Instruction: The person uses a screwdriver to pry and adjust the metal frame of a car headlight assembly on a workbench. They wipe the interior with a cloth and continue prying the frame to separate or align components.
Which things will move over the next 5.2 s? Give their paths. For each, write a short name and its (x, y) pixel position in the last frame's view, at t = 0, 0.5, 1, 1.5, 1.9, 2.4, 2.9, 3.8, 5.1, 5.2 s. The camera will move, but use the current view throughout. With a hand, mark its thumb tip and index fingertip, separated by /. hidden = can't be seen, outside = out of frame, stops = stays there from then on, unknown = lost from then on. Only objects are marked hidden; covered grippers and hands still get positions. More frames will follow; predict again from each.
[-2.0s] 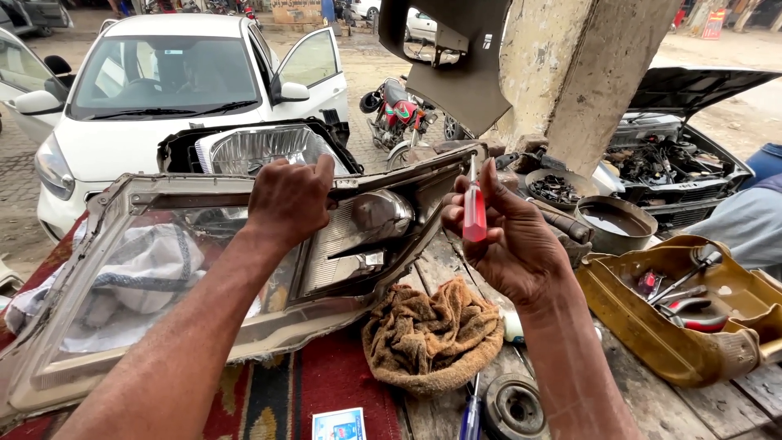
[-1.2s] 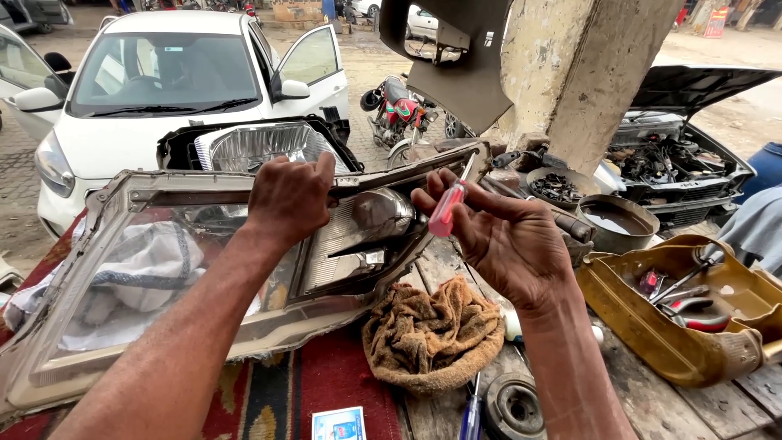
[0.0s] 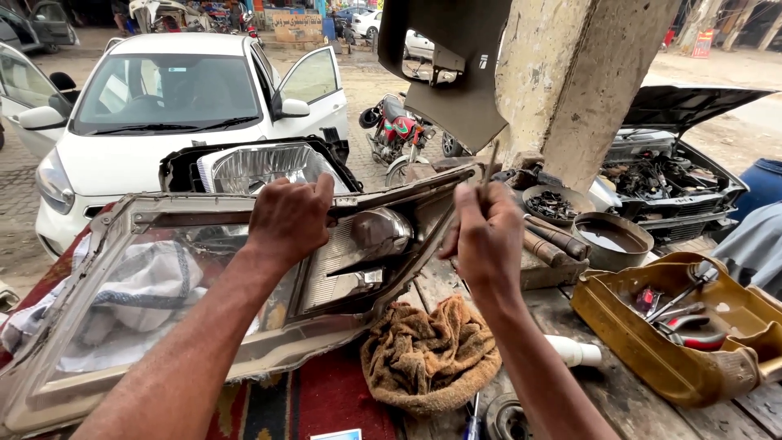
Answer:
red-handled screwdriver: (486, 189) (481, 176) (485, 176) (520, 213) (458, 258) (509, 218) (387, 204) (394, 223) (304, 295) (299, 300)
clear headlight lens cover: (229, 288) (227, 286) (229, 283) (231, 285) (231, 288) (229, 285) (215, 293) stops
chrome headlight inner frame with reflector: (357, 254) (356, 253) (355, 250) (354, 250) (352, 250) (350, 246) (338, 248) (339, 250) (331, 244) (335, 243)
left hand: (318, 208)/(316, 206) (329, 210)/(319, 203) (329, 207)/(321, 200) (323, 206)/(321, 200) (316, 207)/(321, 203) (341, 212)/(320, 202) (341, 126)/(320, 192) (343, 152)/(314, 200) stops
right hand: (464, 183)/(453, 206) (469, 179)/(470, 177) (467, 179)/(469, 178) (479, 208)/(481, 212) (457, 284)/(455, 286) (476, 201)/(474, 210) (352, 229)/(398, 215) (395, 243)/(393, 212) (295, 312)/(288, 298) (292, 325)/(288, 305)

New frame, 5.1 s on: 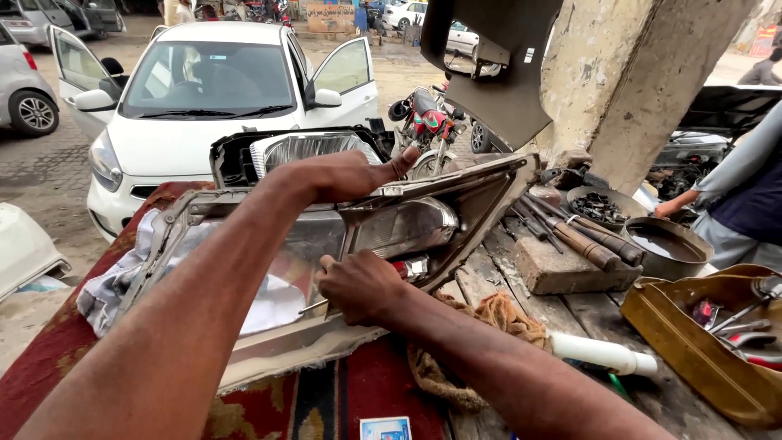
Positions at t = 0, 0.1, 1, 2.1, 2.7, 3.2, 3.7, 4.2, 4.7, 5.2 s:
red-handled screwdriver: (354, 286) (351, 291) (455, 283) (451, 299) (455, 307) (401, 246) (310, 269) (305, 271) (326, 270) (375, 184)
left hand: (421, 153)/(373, 200) (415, 149)/(371, 197) (399, 169)/(372, 205) (387, 188)/(367, 199) (389, 180)/(367, 192) (388, 167)/(361, 188) (367, 186)/(352, 190) (356, 198)/(363, 193) (357, 196)/(359, 191) (352, 182)/(353, 190)
right hand: (345, 302)/(338, 288) (345, 316)/(340, 296) (429, 225)/(433, 236) (440, 217)/(440, 247) (440, 234)/(438, 247) (372, 227)/(361, 233) (305, 197)/(298, 214) (297, 205)/(316, 228) (287, 225)/(293, 239) (366, 203)/(357, 182)

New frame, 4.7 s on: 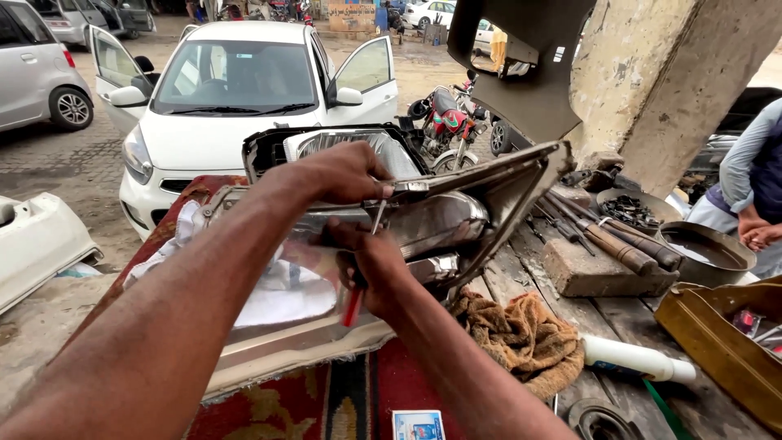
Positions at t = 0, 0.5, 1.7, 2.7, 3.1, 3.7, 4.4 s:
red-handled screwdriver: (364, 263) (410, 180) (421, 186) (411, 187) (450, 174) (427, 174) (433, 167)
clear headlight lens cover: (303, 276) (311, 270) (319, 268) (315, 279) stops
chrome headlight inner frame with reflector: (419, 237) (426, 245) (433, 248) stops
left hand: (394, 192)/(394, 187) (388, 178)/(388, 186) (251, 208)/(266, 203) (406, 217)/(389, 213) (393, 222)/(394, 215) (369, 193)/(384, 216) (386, 208)/(385, 207)
right hand: (328, 218)/(334, 232) (401, 199)/(393, 178) (396, 183)/(397, 194) (387, 183)/(383, 195) (431, 174)/(427, 176) (410, 187)/(404, 196) (413, 183)/(415, 194)

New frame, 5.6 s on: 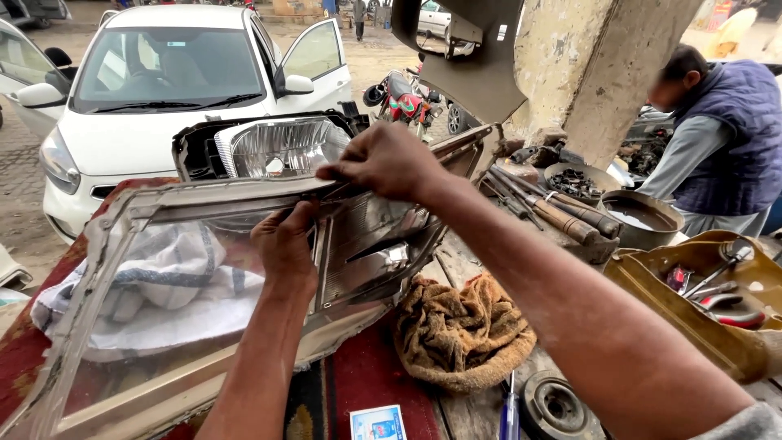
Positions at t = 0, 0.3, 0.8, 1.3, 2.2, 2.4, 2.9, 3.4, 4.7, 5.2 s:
red-handled screwdriver: (351, 156) (335, 152) (282, 178) (264, 174) (276, 162) (272, 166) (491, 157) (467, 246) (447, 255) (442, 257)
clear headlight lens cover: (247, 284) (247, 284) (247, 281) (245, 282) (247, 276) (244, 277) (239, 279) (242, 284) (185, 269) (185, 269)
chrome headlight inner frame with reflector: (373, 233) (373, 234) (368, 240) (369, 243) (372, 241) (369, 241) (365, 242) (367, 240) (381, 221) (374, 215)
left hand: (320, 198)/(317, 202) (324, 198)/(324, 199) (238, 204)/(241, 209) (246, 207)/(246, 208) (256, 203)/(257, 189) (276, 203)/(276, 199) (328, 219)/(323, 199) (320, 226)/(323, 207) (334, 214)/(330, 193) (326, 210)/(314, 189)
right hand: (326, 173)/(341, 183) (307, 173)/(302, 170) (269, 190)/(264, 186) (254, 183)/(248, 195) (263, 173)/(257, 188) (255, 175)/(253, 191) (463, 132)/(458, 134) (454, 164)/(451, 198) (460, 145)/(447, 154) (458, 151)/(428, 149)

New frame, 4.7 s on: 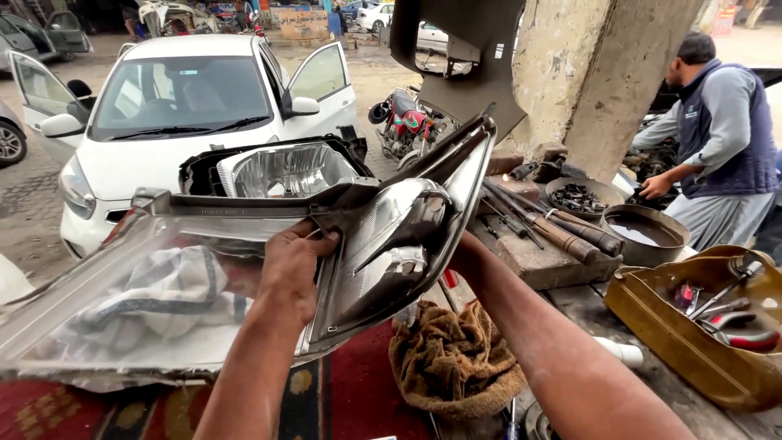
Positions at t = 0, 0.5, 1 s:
chrome headlight inner frame with reflector: (381, 244) (374, 240) (445, 247)
left hand: (335, 240)/(330, 219) (327, 236)/(316, 215) (412, 246)/(412, 224)
right hand: (456, 168)/(446, 176) (454, 176)/(425, 173) (494, 171)/(433, 155)

